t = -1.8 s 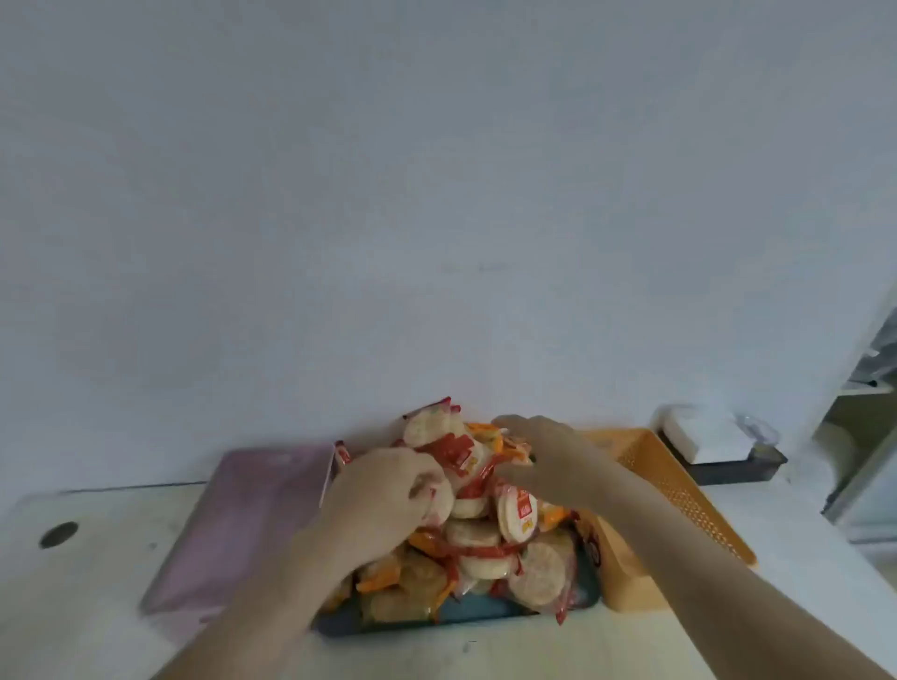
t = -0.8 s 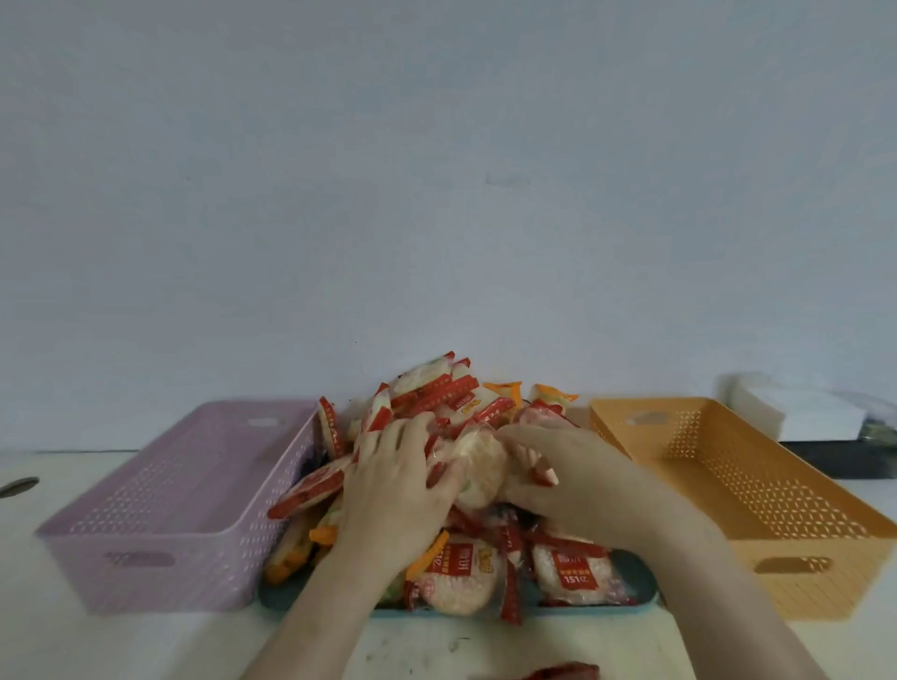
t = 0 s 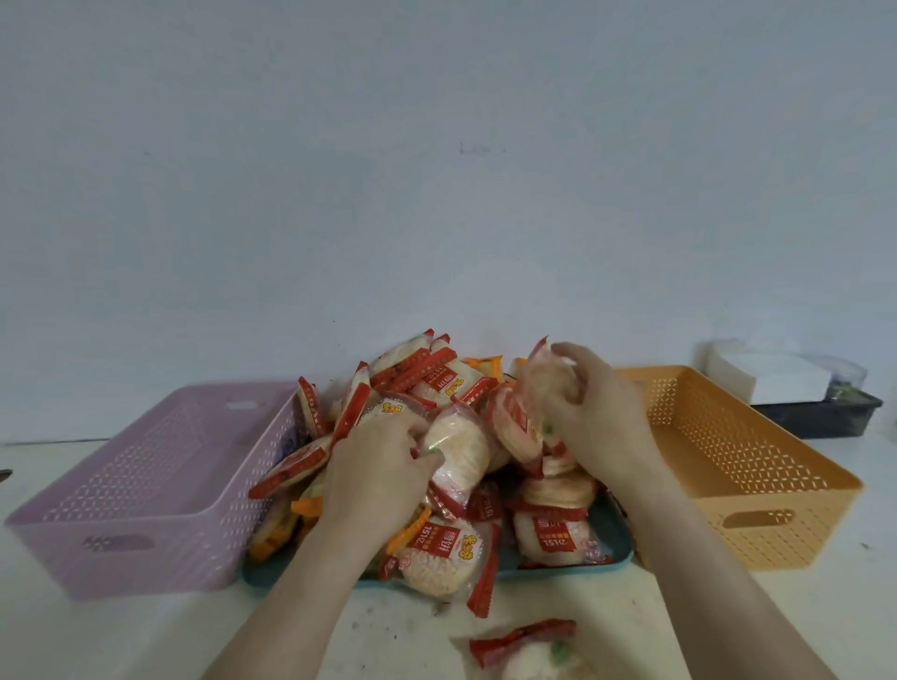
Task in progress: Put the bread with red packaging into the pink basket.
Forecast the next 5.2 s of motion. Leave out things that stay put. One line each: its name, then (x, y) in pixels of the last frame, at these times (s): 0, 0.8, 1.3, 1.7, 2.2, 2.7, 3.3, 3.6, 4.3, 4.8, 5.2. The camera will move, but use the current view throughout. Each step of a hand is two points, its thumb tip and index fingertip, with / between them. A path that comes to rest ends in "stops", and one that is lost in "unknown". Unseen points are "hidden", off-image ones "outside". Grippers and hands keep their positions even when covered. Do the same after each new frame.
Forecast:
bunch of red-wrapped round breads: (498, 437) (494, 440) (217, 308) (206, 468) stops
red-wrapped round bread: (533, 655) (533, 655) (533, 655) (533, 655) (570, 615) (553, 575) (537, 518) hidden hidden hidden hidden
bunch of red-wrapped round breads: (446, 557) (446, 557) (446, 557) (462, 541) (456, 487) (481, 508) (487, 514) (416, 464) (144, 481) stops
bunch of red-wrapped round breads: hidden hidden hidden hidden hidden hidden hidden hidden (424, 442) (455, 437) (456, 445)
left hand: (447, 440)/(436, 416) (503, 436)/(458, 404) (242, 372)/(222, 277) (496, 547)/(483, 538) (471, 520)/(463, 521) (494, 481)/(460, 496) (477, 473)/(490, 480) (402, 474)/(384, 440) (302, 486)/(342, 448) (423, 472)/(411, 417) (430, 437)/(398, 404)
right hand: (545, 382)/(549, 338) (504, 375)/(497, 379) (439, 440)/(445, 369) (468, 543)/(459, 518) (531, 618)/(536, 566) (511, 518)/(568, 485) (529, 458)/(525, 461) (437, 427)/(421, 438) (468, 493)/(491, 423) (528, 423)/(521, 443) (488, 435)/(499, 426)

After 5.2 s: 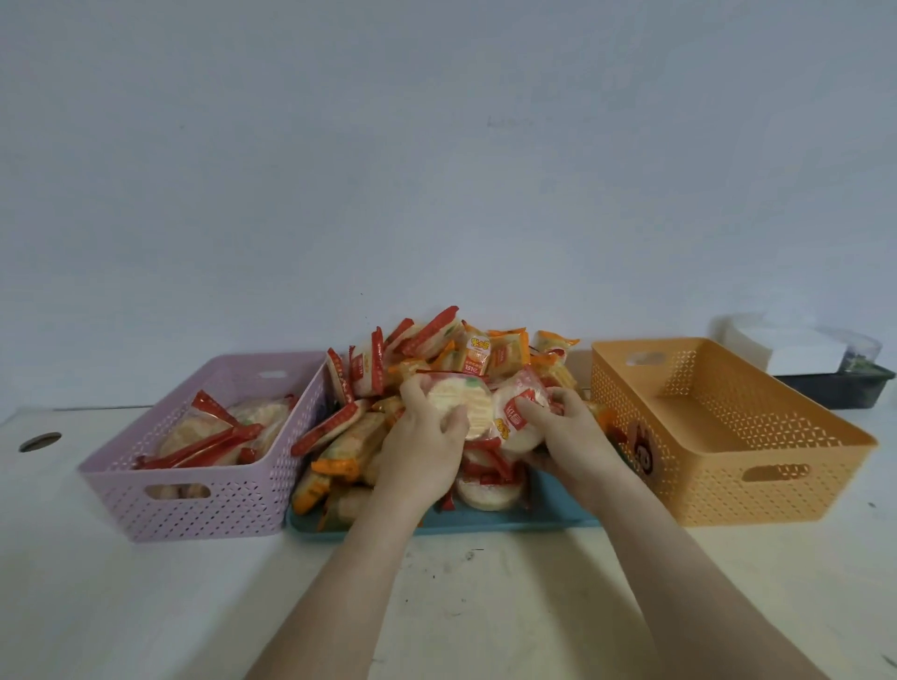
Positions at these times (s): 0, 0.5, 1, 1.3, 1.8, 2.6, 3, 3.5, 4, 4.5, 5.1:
bunch of red-wrapped round breads: (484, 409) (506, 405) (404, 338) (221, 394) (234, 414) stops
bunch of orange-wrapped snacks: (341, 470) (341, 470) (341, 470) (341, 470) (341, 470) (341, 470) (371, 476) (378, 468) (566, 344) (725, 429) (725, 429)
left hand: (463, 399)/(430, 370) (521, 447)/(490, 370) (443, 374)/(365, 262) (269, 411)/(262, 327) (414, 510)/(430, 450) (236, 504)/(257, 448) (408, 502)/(389, 413) (383, 424)/(343, 394) (558, 314)/(496, 280) (705, 359)/(707, 311) (408, 456)/(428, 446)
right hand: (515, 399)/(525, 392) (507, 430)/(520, 357) (436, 383)/(461, 322) (385, 420)/(383, 353) (511, 487)/(505, 442) (372, 509)/(377, 456) (410, 514)/(423, 452) (387, 420)/(390, 423) (562, 290)/(569, 295) (739, 340)/(749, 323) (536, 479)/(532, 440)

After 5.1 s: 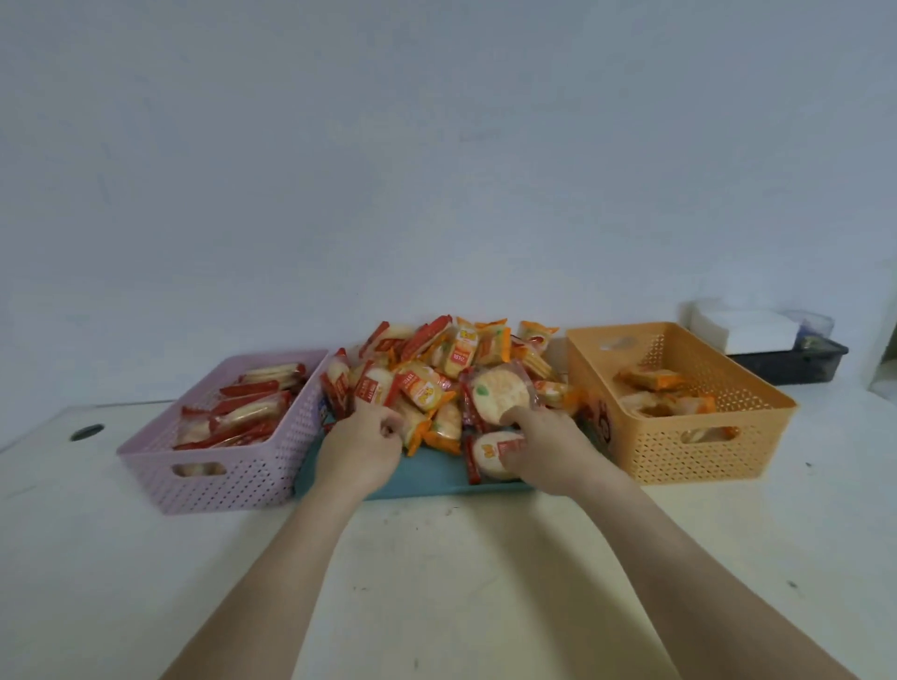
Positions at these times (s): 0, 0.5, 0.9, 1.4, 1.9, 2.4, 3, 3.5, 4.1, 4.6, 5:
pink plastic basket: (227, 430) (227, 430) (227, 430) (227, 430) (227, 430) (227, 430) (227, 430) (210, 409) (470, 492) (475, 511) (475, 511)
bunch of orange-wrapped snacks: (432, 425) (425, 431) (428, 424) (448, 398) (436, 419) (646, 286) (657, 385) stops
red-wrapped round bread: hidden hidden hidden hidden hidden hidden hidden hidden hidden (542, 537) (561, 538)
left hand: (393, 431)/(410, 423) (400, 438)/(407, 424) (405, 457)/(360, 426) (401, 444)/(386, 431) (415, 409)/(414, 395) (620, 340)/(632, 318) (296, 472)/(284, 417) (264, 511)/(275, 488) (513, 569)/(512, 564) (472, 494)/(493, 461) (514, 551)/(496, 519)
right hand: (502, 447)/(502, 416) (438, 466)/(430, 446) (455, 430)/(455, 405) (468, 382)/(469, 391) (445, 397)/(446, 402) (622, 298)/(659, 277) (450, 450)/(434, 436) (362, 427)/(380, 403) (528, 465)/(526, 452) (523, 558)/(484, 510) (540, 559)/(515, 490)

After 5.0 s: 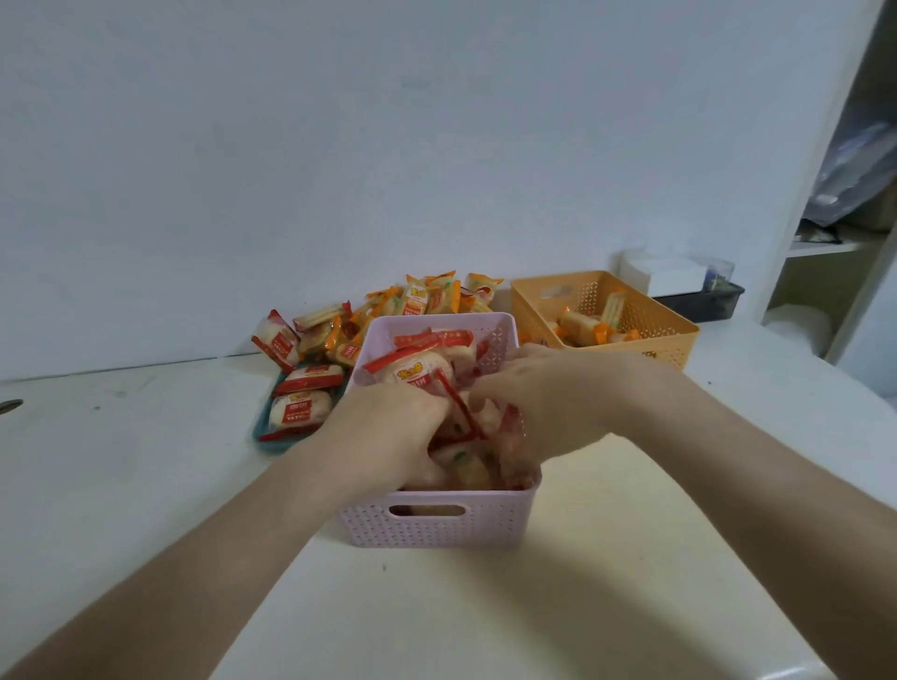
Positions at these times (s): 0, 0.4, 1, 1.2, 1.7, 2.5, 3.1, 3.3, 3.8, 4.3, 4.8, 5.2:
red-wrapped round bread: (455, 463) (418, 445) (407, 455) (409, 456) (396, 472) (386, 478) stops
red-wrapped round bread: (510, 446) (479, 461) (476, 471) (476, 453) (459, 451) (489, 464) stops
red-wrapped round bread: hidden hidden hidden hidden (345, 423) (364, 415) (374, 426) (381, 384) (406, 448) (403, 459) (386, 459) (386, 459)
red-wrapped round bread: hidden hidden hidden hidden hidden (420, 412) (441, 419) (453, 421) (464, 421) (452, 437) (475, 437) (475, 437)
red-wrapped round bread: hidden hidden hidden hidden hidden hidden hidden hidden hidden (402, 395) (402, 385) (392, 378)
left hand: (470, 460)/(454, 437) (424, 449)/(450, 393) (382, 436)/(423, 435) (403, 449)/(442, 430) (440, 481)/(395, 493) (401, 423)/(377, 391) (383, 410)/(378, 390) (365, 386)/(387, 349) (421, 445)/(445, 434) (433, 434)/(433, 438) (409, 422)/(393, 370) (382, 354)/(394, 340)
right hand: (493, 462)/(469, 411) (432, 447)/(467, 412) (432, 444)/(398, 390) (488, 443)/(451, 425) (446, 436)/(446, 435) (435, 433)/(439, 421) (469, 400)/(463, 386) (492, 397)/(498, 397) (480, 402)/(434, 383) (450, 436)/(478, 450) (448, 409)/(453, 397) (456, 368)/(455, 340)

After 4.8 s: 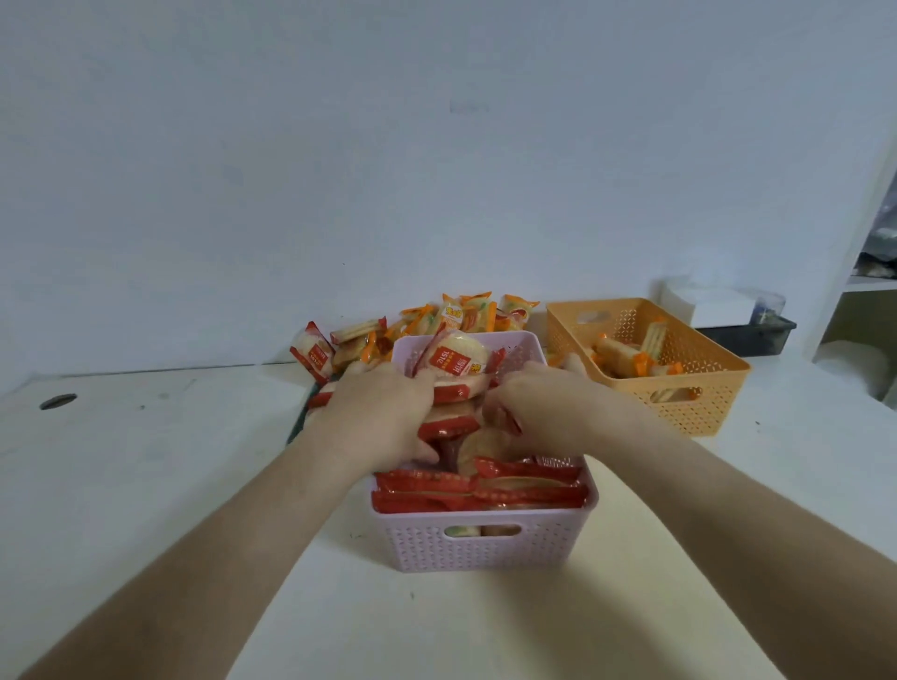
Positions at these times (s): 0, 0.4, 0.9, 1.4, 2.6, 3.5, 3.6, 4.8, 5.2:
red-wrapped round bread: (437, 407) (428, 399) (424, 423) (438, 471) (424, 478) stops
red-wrapped round bread: (493, 414) (488, 403) (500, 426) (492, 461) (522, 464) stops
red-wrapped round bread: hidden hidden hidden (449, 406) (455, 359) (446, 424) (444, 423) (425, 463) (425, 463)
red-wrapped round bread: hidden hidden hidden hidden (479, 416) (499, 456) (494, 451) (508, 445) (508, 445)
red-wrapped round bread: (455, 356) (455, 356) (455, 356) (455, 356) (455, 356) (455, 356) (455, 356) (442, 354) (484, 401)
left hand: (442, 444)/(429, 390) (419, 374)/(431, 361) (413, 396)/(443, 376) (481, 477)/(457, 464) (447, 352)/(446, 326) (463, 437)/(442, 459) (468, 436)/(445, 452) (443, 404)/(461, 352) (442, 422)/(466, 411)
right hand: (483, 434)/(487, 422) (495, 393)/(494, 365) (483, 431)/(496, 423) (456, 443)/(484, 452) (489, 401)/(487, 386) (453, 442)/(469, 439) (456, 460)/(467, 456) (463, 411)/(461, 385) (501, 382)/(440, 353)

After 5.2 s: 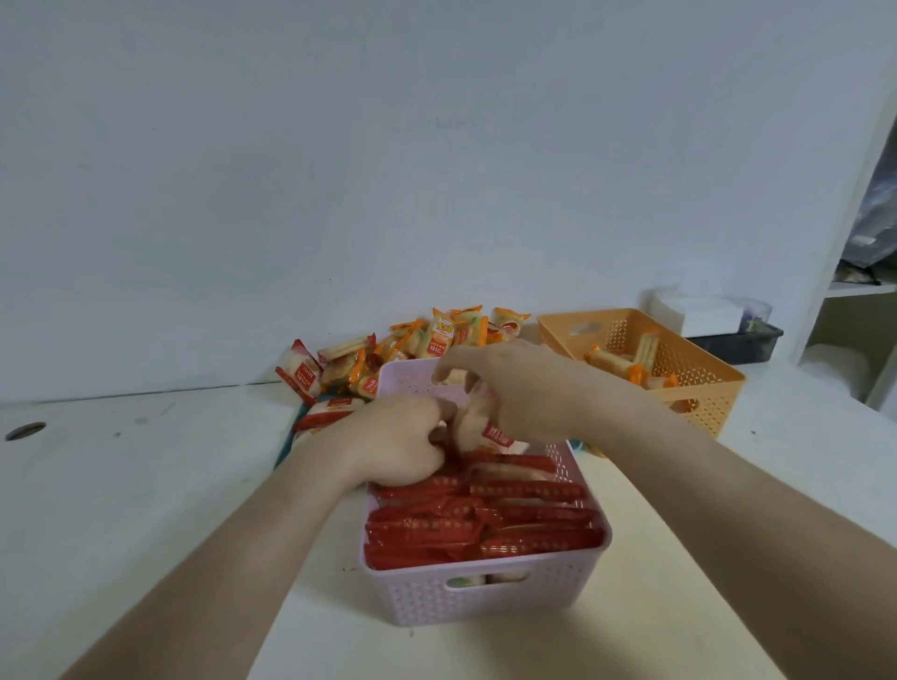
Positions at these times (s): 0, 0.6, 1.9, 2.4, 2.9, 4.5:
red-wrapped round bread: (484, 425) (487, 445) (496, 487) hidden hidden hidden
red-wrapped round bread: hidden hidden hidden (321, 458) (351, 395) (359, 380)
red-wrapped round bread: hidden hidden hidden (458, 367) (455, 374) (465, 336)
left hand: (438, 445)/(462, 432) (441, 446)/(443, 445) (381, 396)/(399, 405) (351, 472)/(363, 413) (354, 394)/(366, 369) (390, 407)/(393, 360)
right hand: (499, 402)/(435, 374) (470, 478)/(461, 439) (466, 396)/(445, 393) (479, 395)/(466, 397) (478, 398)/(460, 384) (463, 348)/(471, 314)

